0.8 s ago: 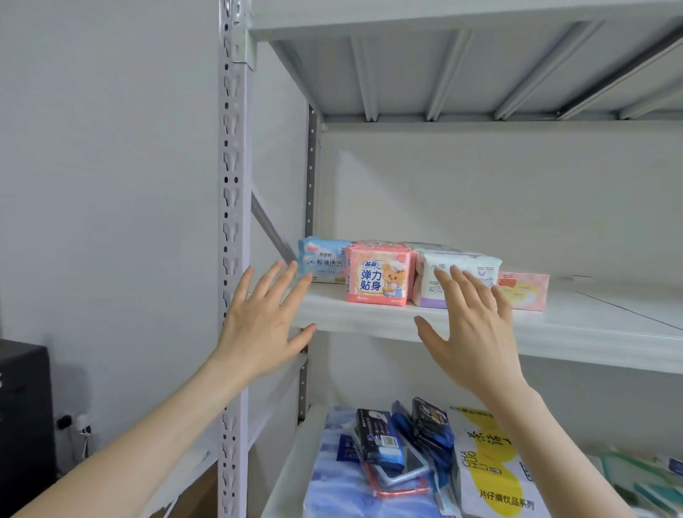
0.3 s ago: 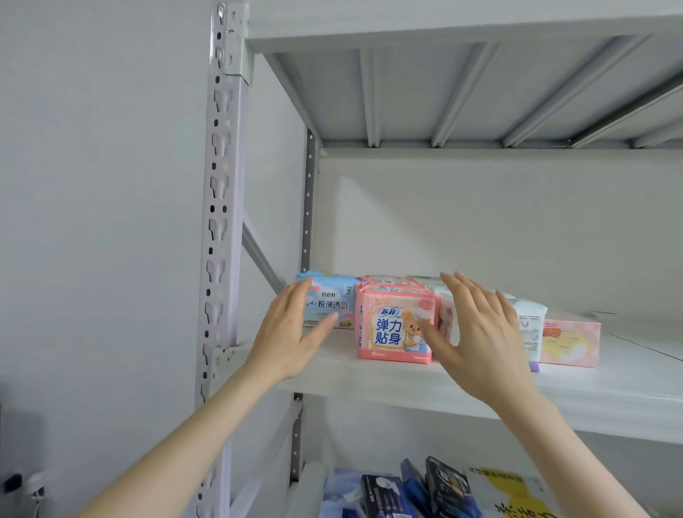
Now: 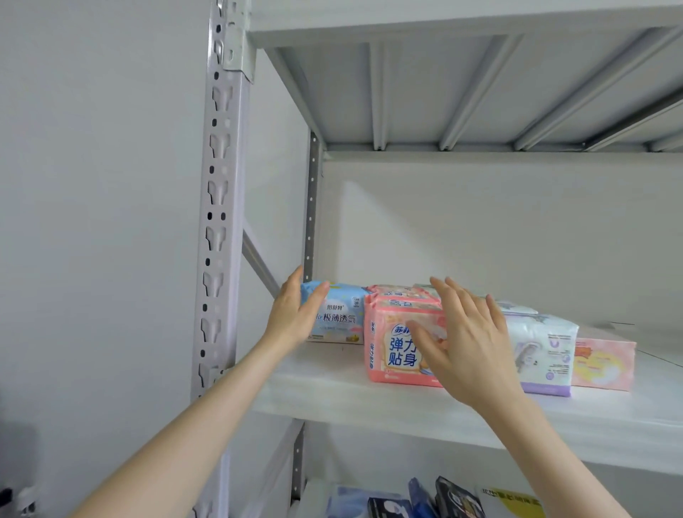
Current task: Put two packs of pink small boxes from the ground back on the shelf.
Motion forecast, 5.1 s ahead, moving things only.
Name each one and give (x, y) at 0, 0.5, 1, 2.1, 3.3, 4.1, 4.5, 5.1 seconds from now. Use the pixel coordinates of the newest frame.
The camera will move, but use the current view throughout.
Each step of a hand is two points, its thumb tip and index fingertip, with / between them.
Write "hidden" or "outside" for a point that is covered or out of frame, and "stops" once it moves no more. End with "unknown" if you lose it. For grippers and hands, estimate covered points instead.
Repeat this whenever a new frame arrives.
white and purple sanitary pad pack: (528, 356) (528, 356) (528, 356) (528, 356) (500, 349) (508, 354) stops
left hand: (326, 282)/(302, 266) (321, 273)/(307, 273) (318, 277)/(311, 274) (347, 289)/(339, 279) (397, 300)/(371, 287) (435, 348)/(394, 311) (590, 370)/(525, 320) (599, 284)/(556, 255)
right hand: (411, 323)/(432, 282) (400, 313)/(421, 296) (394, 311)/(415, 296) (478, 307)/(491, 277) (528, 325)/(533, 301) (660, 362)/(672, 322) outside outside/(682, 312)

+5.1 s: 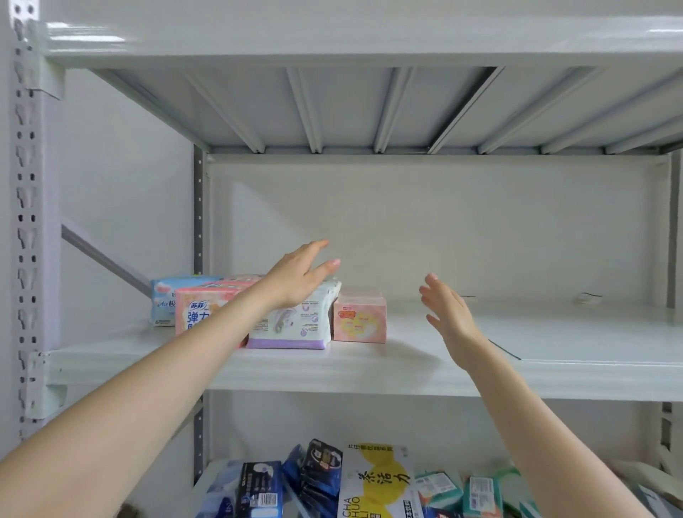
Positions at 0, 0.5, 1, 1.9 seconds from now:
left hand: (337, 260)/(327, 240) (366, 306)/(364, 282) (365, 308)/(359, 293) (372, 308)/(366, 294)
right hand: (426, 276)/(420, 279) (415, 274)/(405, 283) (402, 278)/(389, 298) (396, 278)/(370, 302)

